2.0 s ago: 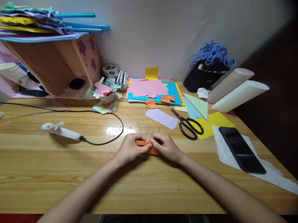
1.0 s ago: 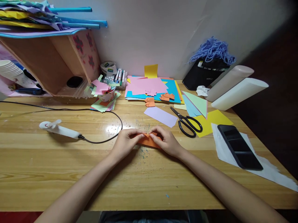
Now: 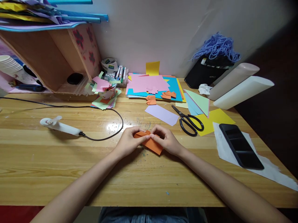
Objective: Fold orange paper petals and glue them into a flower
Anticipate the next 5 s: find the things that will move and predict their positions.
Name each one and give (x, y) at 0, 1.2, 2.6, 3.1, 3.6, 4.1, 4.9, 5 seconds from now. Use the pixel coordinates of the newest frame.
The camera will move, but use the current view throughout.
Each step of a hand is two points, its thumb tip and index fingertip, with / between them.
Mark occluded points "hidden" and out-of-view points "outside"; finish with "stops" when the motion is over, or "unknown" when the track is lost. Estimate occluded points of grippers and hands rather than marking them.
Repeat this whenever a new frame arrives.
folded orange paper: (150, 142) (147, 134) (148, 147) (149, 146) (149, 146) (149, 147) (148, 143) (148, 142)
left hand: (150, 136)/(148, 138) (146, 131)/(143, 130) (149, 141)/(149, 137) (149, 141)/(148, 136) (149, 141)/(148, 135) (150, 140)/(148, 135) (149, 137)/(148, 130) (148, 137)/(148, 133)
right hand: (151, 135)/(153, 138) (151, 132)/(153, 133) (151, 143)/(152, 143) (152, 141)/(153, 142) (153, 141)/(153, 142) (153, 139)/(155, 142) (150, 139)/(154, 142) (150, 138)/(153, 141)

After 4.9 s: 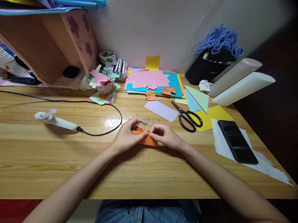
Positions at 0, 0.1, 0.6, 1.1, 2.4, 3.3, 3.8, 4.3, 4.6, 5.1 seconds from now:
folded orange paper: (147, 139) (147, 137) (148, 142) (149, 133) (147, 140) (147, 141) (147, 136) (147, 138) (150, 140) (147, 131)
left hand: (148, 133)/(147, 126) (147, 132)/(147, 128) (147, 134)/(147, 137) (148, 133)/(147, 128) (147, 132)/(145, 136) (147, 133)/(145, 138) (144, 129)/(144, 134) (147, 134)/(145, 137) (145, 132)/(146, 135) (142, 128)/(142, 129)
right hand: (149, 135)/(152, 137) (149, 134)/(152, 137) (149, 133)/(151, 135) (152, 125)/(154, 127) (147, 133)/(149, 135) (148, 134)/(150, 136) (150, 130)/(152, 133) (149, 132)/(149, 134) (150, 131)/(149, 133) (151, 128)/(152, 129)

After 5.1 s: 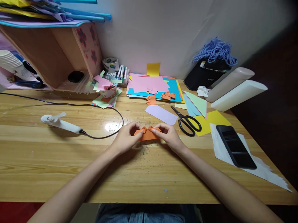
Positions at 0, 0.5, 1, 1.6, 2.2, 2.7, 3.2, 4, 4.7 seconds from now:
folded orange paper: (148, 134) (148, 146) (149, 147) (147, 141) (145, 142) (146, 137) (148, 142) (146, 140) (146, 137)
left hand: (143, 132)/(143, 132) (150, 138)/(148, 140) (147, 134)/(149, 139) (149, 133)/(149, 133) (147, 135)/(147, 130) (149, 136)/(146, 130) (151, 141)/(148, 132) (150, 138)/(147, 130) (148, 136)/(146, 127)
right hand: (152, 131)/(153, 133) (150, 135)/(151, 135) (156, 137)/(147, 133) (155, 134)/(148, 130) (152, 134)/(151, 137) (153, 134)/(151, 134) (152, 137)/(152, 139) (152, 139)/(155, 144) (152, 140)/(152, 141)

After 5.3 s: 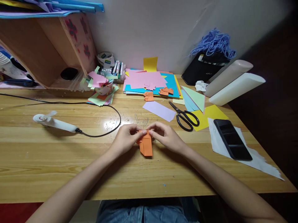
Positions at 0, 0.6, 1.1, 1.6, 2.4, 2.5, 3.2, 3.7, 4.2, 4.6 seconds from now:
folded orange paper: (146, 144) (145, 126) (145, 130) (144, 131) (144, 133) stops
left hand: (148, 132)/(145, 135) (146, 129)/(142, 127) (147, 131)/(148, 131) (148, 130)/(148, 133) (146, 131)/(146, 137) (146, 132)/(144, 138) (146, 132)/(145, 136) (146, 133)/(144, 139) stops
right hand: (149, 135)/(146, 133) (152, 125)/(149, 126) (152, 131)/(145, 122) (151, 132)/(144, 124) (148, 131)/(148, 134) (148, 132)/(148, 134) (150, 131)/(151, 133) (148, 133)/(151, 134) (147, 133)/(150, 138) (147, 132)/(149, 142)

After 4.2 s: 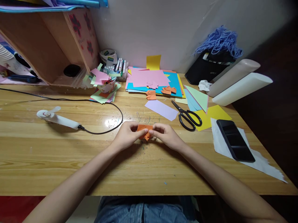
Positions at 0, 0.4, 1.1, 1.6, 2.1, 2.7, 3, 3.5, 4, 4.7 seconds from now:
folded orange paper: (146, 132) (147, 133) (118, 128) (43, 144) (52, 143) (54, 144) (54, 144) (51, 143) (44, 146) (116, 126)
white hot glue gun: (57, 119) (57, 119) (57, 119) (53, 124) (64, 125) (64, 126) (64, 127) (66, 124) (64, 113) (68, 113)
left hand: (149, 131)/(145, 136) (149, 131)/(144, 136) (106, 128)/(114, 121) (30, 145)/(37, 143) (36, 143)/(45, 143) (39, 143)/(47, 143) (39, 143)/(47, 143) (36, 143)/(43, 143) (26, 149)/(28, 144) (106, 121)/(114, 119)
right hand: (149, 131)/(152, 137) (150, 130)/(151, 140) (127, 129)/(124, 141) (60, 131)/(59, 129) (67, 134)/(73, 134) (69, 136)/(74, 136) (68, 136)/(73, 135) (69, 133)/(74, 133) (68, 120)/(71, 119) (122, 120)/(118, 130)

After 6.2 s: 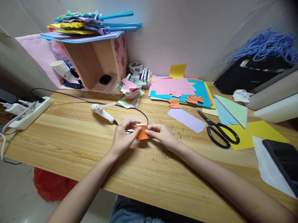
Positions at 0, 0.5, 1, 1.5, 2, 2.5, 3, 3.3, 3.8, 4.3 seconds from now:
folded orange paper: (142, 132) (141, 132) (143, 133) (132, 145) (87, 135) (83, 135) (86, 136) (85, 136) (84, 136) (82, 135)
white hot glue gun: (102, 113) (102, 113) (102, 113) (102, 113) (99, 115) (96, 120) stops
left hand: (141, 128)/(141, 124) (139, 126)/(137, 121) (139, 130)/(137, 134) (130, 139)/(129, 135) (82, 133)/(84, 133) (78, 134)/(80, 136) (80, 135)/(82, 136) (80, 134)/(82, 136) (78, 135)/(80, 136) (77, 135)/(77, 134)
right hand: (146, 132)/(145, 134) (144, 134)/(144, 136) (148, 130)/(147, 130) (133, 136)/(135, 139) (101, 123)/(104, 119) (97, 127)/(99, 128) stops

